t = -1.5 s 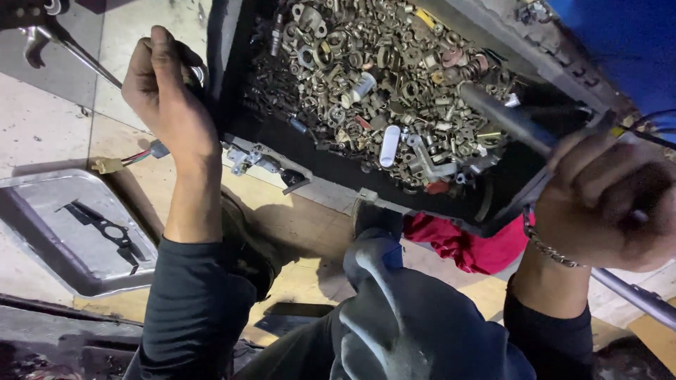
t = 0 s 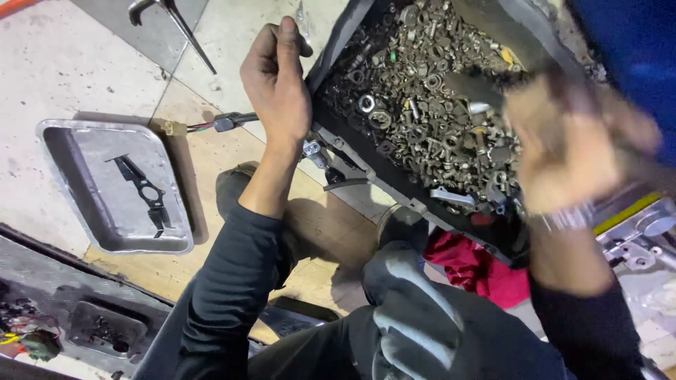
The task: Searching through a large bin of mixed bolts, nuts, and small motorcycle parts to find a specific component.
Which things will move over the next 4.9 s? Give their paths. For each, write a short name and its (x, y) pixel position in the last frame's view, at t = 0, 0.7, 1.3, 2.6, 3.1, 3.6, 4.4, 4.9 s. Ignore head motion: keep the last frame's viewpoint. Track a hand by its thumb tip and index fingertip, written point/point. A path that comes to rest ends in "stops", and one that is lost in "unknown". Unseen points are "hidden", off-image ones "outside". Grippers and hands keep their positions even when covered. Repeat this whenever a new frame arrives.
long dark metal pipe: (576, 137) (538, 104) (544, 236) (553, 95) (572, 194) (531, 71) (583, 213) (590, 175)
thin silver metal pins: hidden hidden (432, 150) (283, 26) (293, 22) (290, 25) (295, 26) (307, 27)
left hand: (287, 25)/(299, 62) (284, 29)/(290, 72) (429, 156)/(407, 152) (294, 38)/(289, 85) (293, 41)/(292, 86) (289, 41)/(289, 84) (294, 43)/(294, 86) (297, 39)/(292, 86)
right hand: (588, 137)/(557, 126) (439, 65)/(422, 85) (470, 176)/(451, 147) (477, 80)/(490, 119) (547, 177)/(561, 205) (446, 31)/(437, 41) (529, 181)/(527, 194) (659, 225)/(644, 249)

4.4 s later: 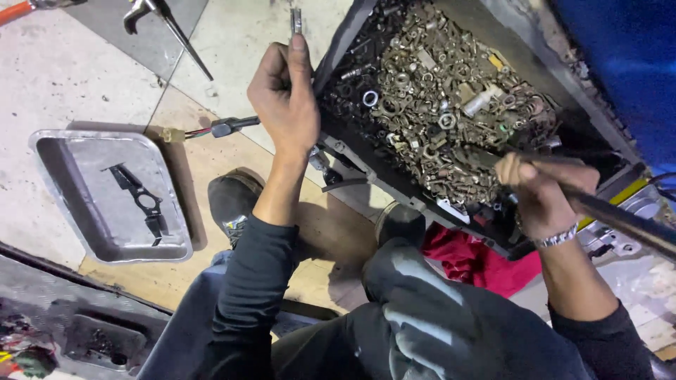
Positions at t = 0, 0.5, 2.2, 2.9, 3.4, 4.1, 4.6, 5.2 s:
long dark metal pipe: (576, 198) (581, 163) (467, 101) (551, 74) (535, 66) (539, 113) (621, 221) (556, 210)
large grey bin of bolts and nuts: (465, 111) (465, 111) (465, 111) (465, 111) (465, 111) (465, 111) (477, 120) (468, 143)
left hand: (297, 44)/(296, 85) (299, 39)/(295, 85) (292, 44)/(295, 84) (293, 44)/(293, 86) (296, 43)/(299, 81) (294, 39)/(293, 83) (340, 37)/(315, 31) (301, 85)/(253, 105)
right hand: (524, 171)/(522, 184) (647, 206)/(633, 229) (434, 75)/(438, 95) (475, 50)/(490, 63) (507, 48)/(510, 80) (590, 111)/(578, 146) (588, 217)/(606, 202) (549, 222)/(574, 226)

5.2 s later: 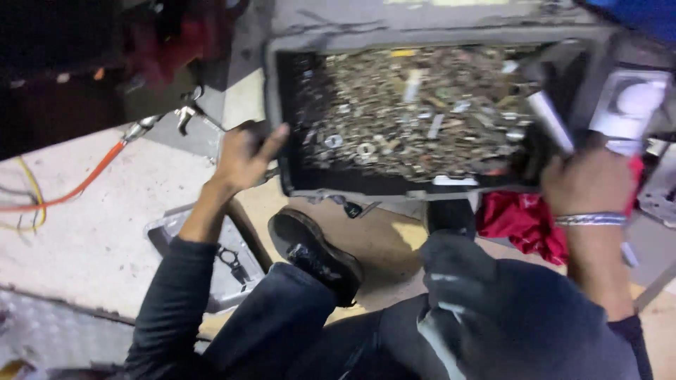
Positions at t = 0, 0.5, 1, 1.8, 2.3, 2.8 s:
long dark metal pipe: (565, 142) (664, 172) (522, 185) (508, 204) (533, 228) (441, 99)
thin silver metal pins: hidden hidden hidden (622, 46) outside (378, 137)
large grey bin of bolts and nuts: (428, 116) (400, 113) (401, 108) stops
left hand: (284, 126)/(258, 153) (253, 99)/(242, 128) (268, 117)/(238, 131) (610, 29)/(596, 35) (634, 27)/(615, 25) (374, 127)/(381, 117)
right hand: (562, 156)/(592, 150) (640, 165)/outside (509, 175)/(541, 160) (510, 205)/(509, 196) (529, 228)/(520, 222) (439, 126)/(449, 100)

